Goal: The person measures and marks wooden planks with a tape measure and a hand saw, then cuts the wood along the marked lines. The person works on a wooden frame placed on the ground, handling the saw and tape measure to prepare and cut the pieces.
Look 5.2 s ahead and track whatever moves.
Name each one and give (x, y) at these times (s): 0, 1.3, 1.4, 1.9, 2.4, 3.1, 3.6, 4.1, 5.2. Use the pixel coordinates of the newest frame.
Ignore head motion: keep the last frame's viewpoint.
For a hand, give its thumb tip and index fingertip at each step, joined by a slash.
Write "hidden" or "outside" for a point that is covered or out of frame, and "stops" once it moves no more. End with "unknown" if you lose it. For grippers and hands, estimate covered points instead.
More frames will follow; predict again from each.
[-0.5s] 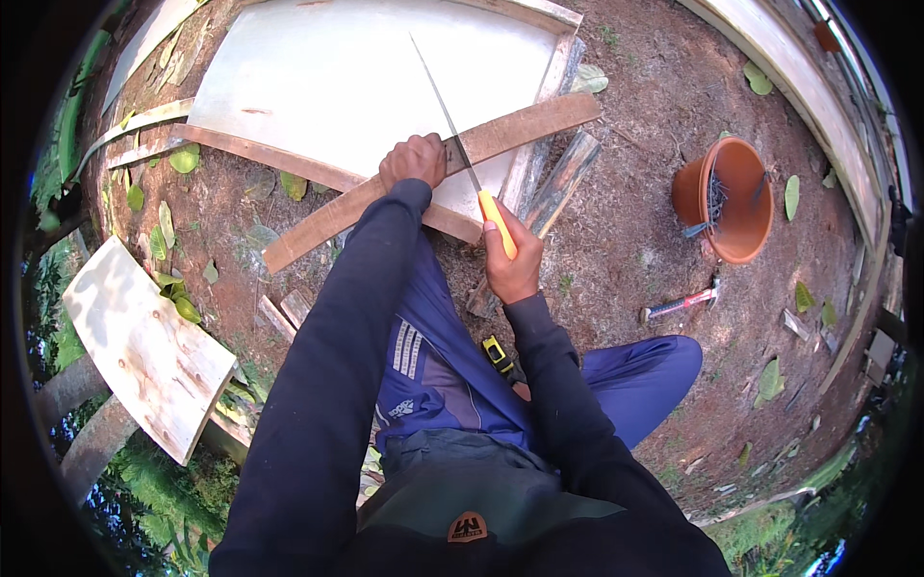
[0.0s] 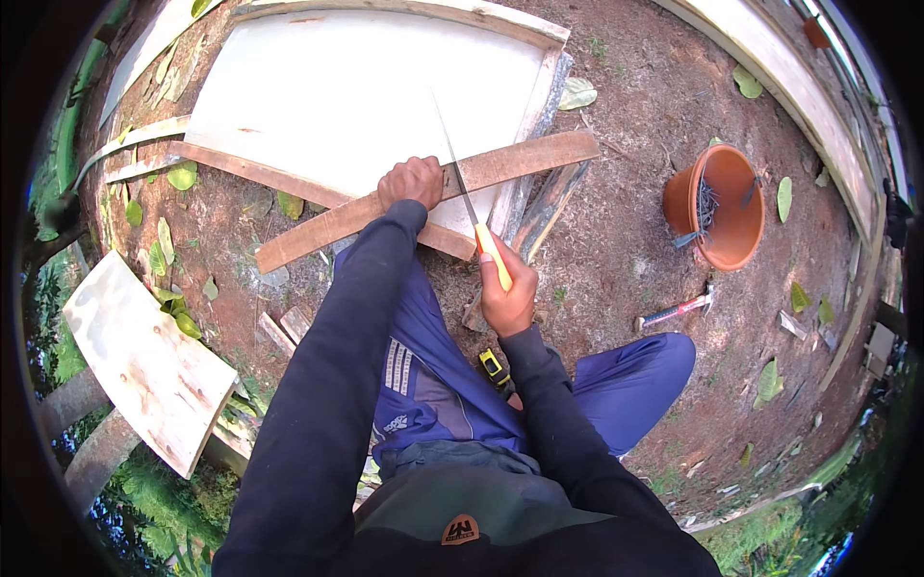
hand saw with yellow handle: (479, 229) (474, 225) (504, 321) (520, 362) (529, 379) (501, 341) (526, 388) (499, 300) (510, 387)
left hand: (427, 170)/(421, 176) (430, 177)/(428, 193) (427, 178)/(425, 195) (426, 184)/(421, 194) (428, 182)/(423, 193) (425, 180)/(421, 191) (427, 177)/(426, 194) (433, 177)/(430, 183) (419, 171)/(416, 186)
right hand: (486, 266)/(491, 244) (486, 276)/(494, 250) (509, 354)/(516, 321) (519, 385)/(525, 351) (529, 403)/(535, 369) (505, 370)/(515, 333) (520, 398)/(529, 364) (501, 331)/(508, 297) (504, 399)/(513, 365)

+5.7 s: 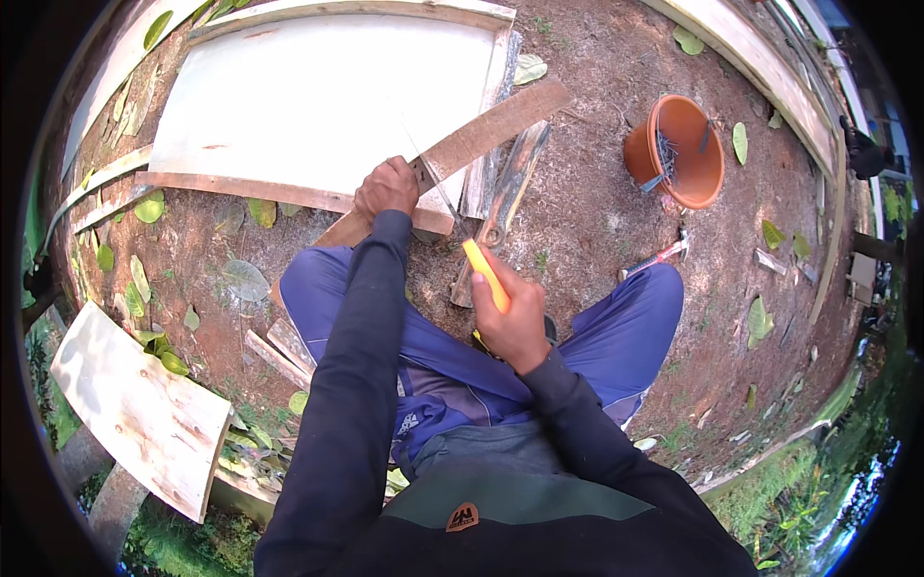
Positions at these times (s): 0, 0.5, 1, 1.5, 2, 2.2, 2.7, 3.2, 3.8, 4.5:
hand saw with yellow handle: (469, 244) (434, 183) (481, 276) (518, 326) (490, 273) (459, 224) (514, 320) (497, 288) (453, 220) (424, 180)
right hand: (475, 275)/(478, 244) (458, 246)/(462, 218) (496, 309)/(497, 275) (517, 333)/(516, 299) (498, 289)/(498, 258) (477, 263)/(480, 233) (514, 329)/(513, 293) (498, 301)/(500, 268) (475, 270)/(478, 238) (446, 237)/(452, 209)

